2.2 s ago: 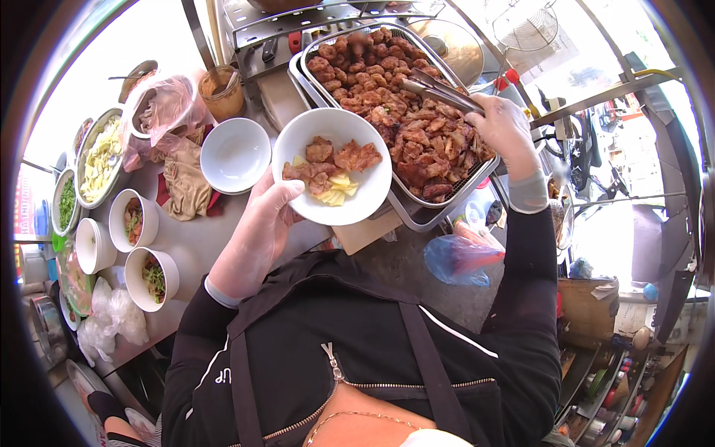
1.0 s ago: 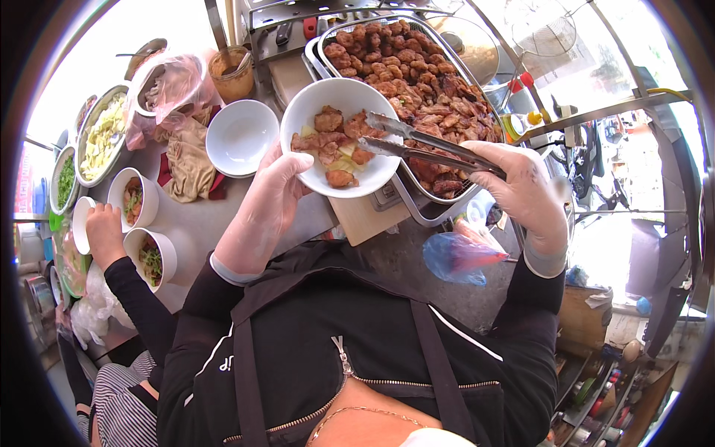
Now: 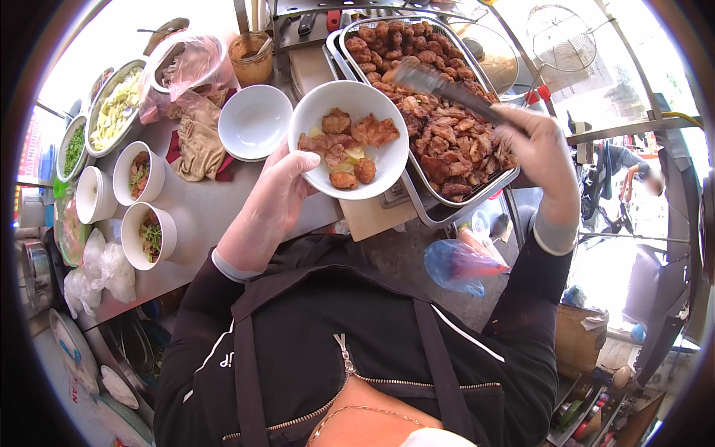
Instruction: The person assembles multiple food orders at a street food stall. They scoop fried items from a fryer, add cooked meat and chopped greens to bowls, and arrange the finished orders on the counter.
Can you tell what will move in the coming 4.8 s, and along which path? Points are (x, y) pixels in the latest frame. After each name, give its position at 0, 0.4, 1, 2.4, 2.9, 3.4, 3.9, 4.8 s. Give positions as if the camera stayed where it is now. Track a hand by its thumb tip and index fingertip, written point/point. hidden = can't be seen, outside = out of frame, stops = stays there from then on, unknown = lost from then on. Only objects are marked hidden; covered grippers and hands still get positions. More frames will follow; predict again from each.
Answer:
white ceramic bowl: (349, 140) (344, 141) (342, 154) (322, 162) (305, 164) (336, 162) (350, 165) (162, 189)
metal tongs: (456, 95) (426, 153) (456, 87) (515, 131) (497, 146) (520, 135) (415, 148) (444, 102)
left hand: (315, 156)/(322, 123) (308, 162)/(316, 124) (304, 173)/(314, 137) (287, 180)/(298, 146) (269, 187)/(275, 151) (299, 181)/(310, 146) (311, 180)/(327, 147) (140, 232)/(149, 191)
right hand: (502, 130)/(494, 108) (479, 169)/(469, 148) (486, 108)/(486, 95) (539, 171)/(544, 153) (525, 177)/(529, 162) (545, 175)/(548, 156) (471, 185)/(468, 162) (382, 49)/(366, 35)

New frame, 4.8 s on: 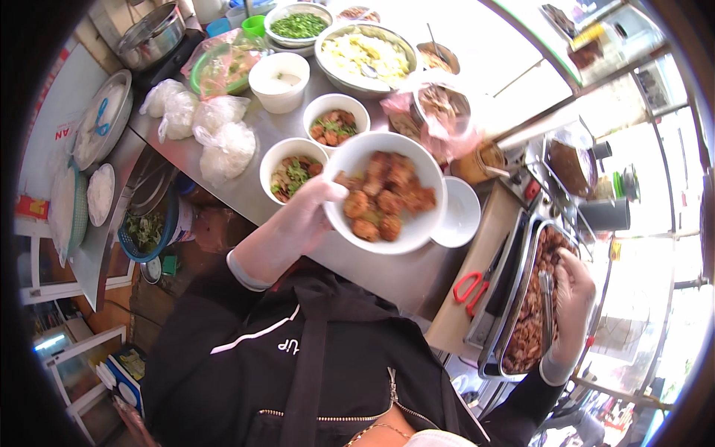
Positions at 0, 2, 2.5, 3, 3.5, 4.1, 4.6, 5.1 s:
white ceramic bowl: (385, 192) (293, 95) (382, 151) (406, 158) (425, 163) (439, 166) (367, 179) (164, 177)
small wooden-colored condiment spoon: (497, 172) hidden (486, 174) (484, 169) (493, 172) (476, 181) (502, 165) hidden
pinch of chopped green herbs: hidden (294, 87) (386, 151) (409, 159) (428, 163) (439, 166) (366, 179) (165, 178)
left hand: (340, 195)/(360, 170) (282, 109)/(299, 99) (337, 154)/(349, 138) (365, 161)/(372, 143) (389, 163)/(395, 148) (417, 173)/(429, 156) (340, 183)/(358, 165) (158, 200)/(166, 181)
right hand: (560, 267)/(561, 251) (302, 95)/(293, 87) (495, 170)/(502, 172) (497, 169)/(499, 170) (511, 186)/(512, 188) (510, 196)/(509, 196) (510, 157)/(515, 163) (388, 173)/(390, 157)

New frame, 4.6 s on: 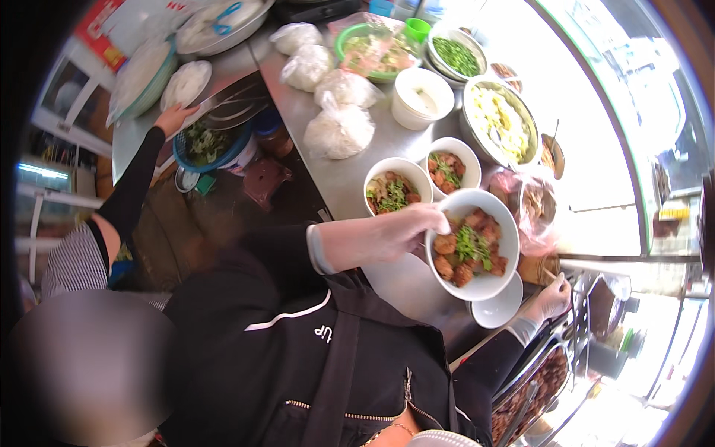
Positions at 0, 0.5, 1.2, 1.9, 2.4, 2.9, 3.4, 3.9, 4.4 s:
white ceramic bowl: (473, 245) (281, 118) (249, 70) (257, 49) stops
paper bowl of meat and herbs: (397, 190) (397, 190) (397, 190) (398, 195) (408, 197) (404, 200) (403, 231) (398, 183) (400, 167)
pinch of chopped green herbs: (473, 245) (283, 119) (250, 71) (259, 50) stops
left hand: (447, 232)/(460, 221) (261, 134)/(275, 119) (241, 80)/(241, 79) (252, 57)/(253, 59) (265, 95)/(246, 81) (132, 168)/(134, 163) (372, 204)/(377, 191) (360, 168)/(367, 155) (417, 83)/(434, 74)
right hand: (564, 275)/(564, 281) (472, 238)/(480, 225) (427, 222)/(428, 216) (429, 222)/(431, 215) (434, 214)/(438, 212) (421, 226)/(426, 214) (416, 250)/(422, 236) (501, 293)/(513, 287) (467, 288)/(475, 279)

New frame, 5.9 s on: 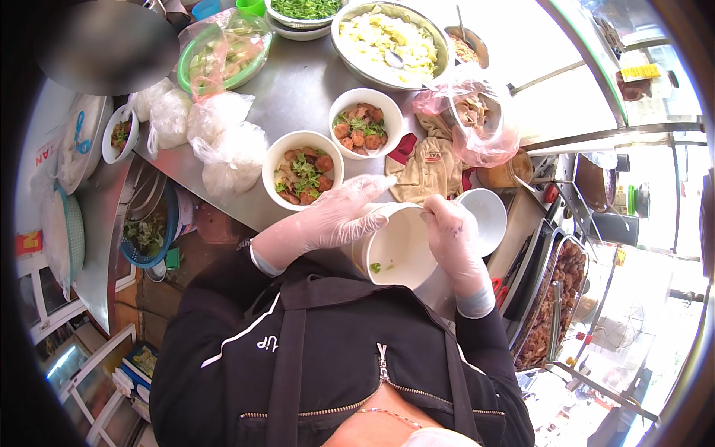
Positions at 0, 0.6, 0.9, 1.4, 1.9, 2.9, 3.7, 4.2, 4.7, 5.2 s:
metal tongs: (555, 321) (555, 321) (555, 321) (555, 321) (555, 321) (555, 321) (555, 321) (552, 303) (546, 332) (561, 341)
white paper bowl with herb fleck: (400, 246) (423, 245) (362, 132) (301, 105) (310, 90) (336, 66) (319, 105) (476, 272) (495, 323) (514, 321)
stack of white paper bowls: (369, 246) (380, 236) (408, 243) stops
metal serving spoon: (400, 63) (400, 63) (400, 63) (398, 49) (387, 64) (393, 48) (373, 50) stops
left hand: (390, 230)/(392, 190) (392, 250)/(404, 194) (307, 131)/(329, 114) (245, 100)/(270, 95) (265, 87)/(279, 81) (306, 60)/(302, 64) (270, 92)/(291, 85) (474, 254)/(474, 234) (507, 310)/(498, 297) (527, 312)/(518, 298)
right hand: (427, 215)/(430, 211) (453, 209)/(455, 198) (441, 72)/(439, 73) (417, 60)/(416, 63) (388, 67)/(384, 68) (415, 55)/(409, 53) (495, 148)/(498, 143) (548, 326)/(554, 322) (545, 354)/(552, 344) (554, 364)/(561, 355)

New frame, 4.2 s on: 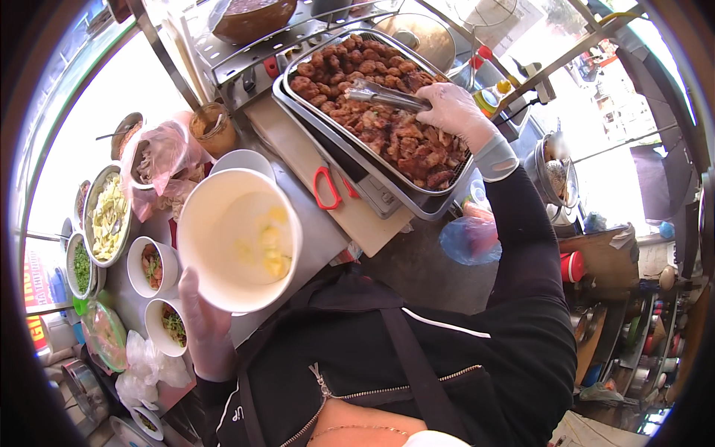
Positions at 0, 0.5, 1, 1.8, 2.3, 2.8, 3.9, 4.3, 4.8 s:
metal tongs: (391, 97) (423, 120) (440, 105) (435, 105) (405, 122) (429, 109) (380, 80) (395, 93) (393, 86)
white paper bowl with herb fleck: (239, 240) (340, 212) (347, 184) (344, 183) (344, 187) (340, 179) (316, 169) (313, 155) (315, 162)
left hand: (182, 270)/(201, 235) (291, 215)/(305, 200) (302, 187)/(315, 172) (301, 181)/(309, 168) (301, 185)/(312, 172) (299, 180)/(308, 165) (275, 179)/(286, 160) (277, 166)/(278, 149) (279, 171)/(281, 156)
right hand: (422, 112)/(424, 100) (457, 130)/(449, 114) (472, 125)/(464, 109) (475, 124)/(467, 108) (441, 132)/(437, 119) (468, 131)/(460, 115) (415, 81)/(410, 75) (448, 110)/(438, 90) (428, 94)/(425, 82)

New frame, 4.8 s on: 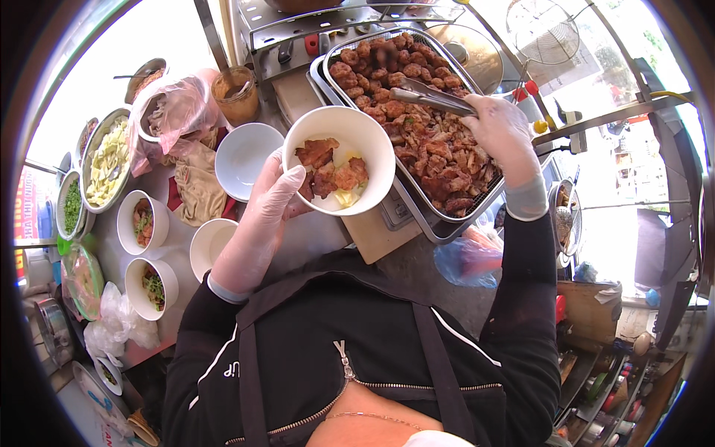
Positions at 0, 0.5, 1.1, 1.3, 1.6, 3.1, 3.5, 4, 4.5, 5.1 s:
metal tongs: (436, 99) (410, 128) (430, 111) (442, 101) (397, 167) (442, 84) (367, 170) (481, 135) (485, 156) (441, 127)
white paper bowl with herb fleck: (338, 160) (337, 158) (330, 160) (331, 157) (334, 159) (336, 180) (346, 183) (329, 182) (337, 191) (315, 208)
left hand: (300, 162)/(304, 143) (300, 163)/(302, 141) (289, 167)/(296, 143) (293, 168)/(296, 143) (298, 176)/(297, 138) (295, 188)/(303, 160) (305, 193)/(309, 163) (285, 194)/(294, 172) (291, 203)/(298, 177) (270, 225)/(286, 192)
right hand: (468, 116)/(468, 103) (463, 146)/(456, 121) (469, 121)/(465, 106) (483, 119)/(478, 103) (457, 170)/(446, 149) (480, 108)/(476, 94) (427, 175)/(419, 163) (515, 169)/(514, 146) (518, 186)/(517, 172) (484, 159)/(479, 131)

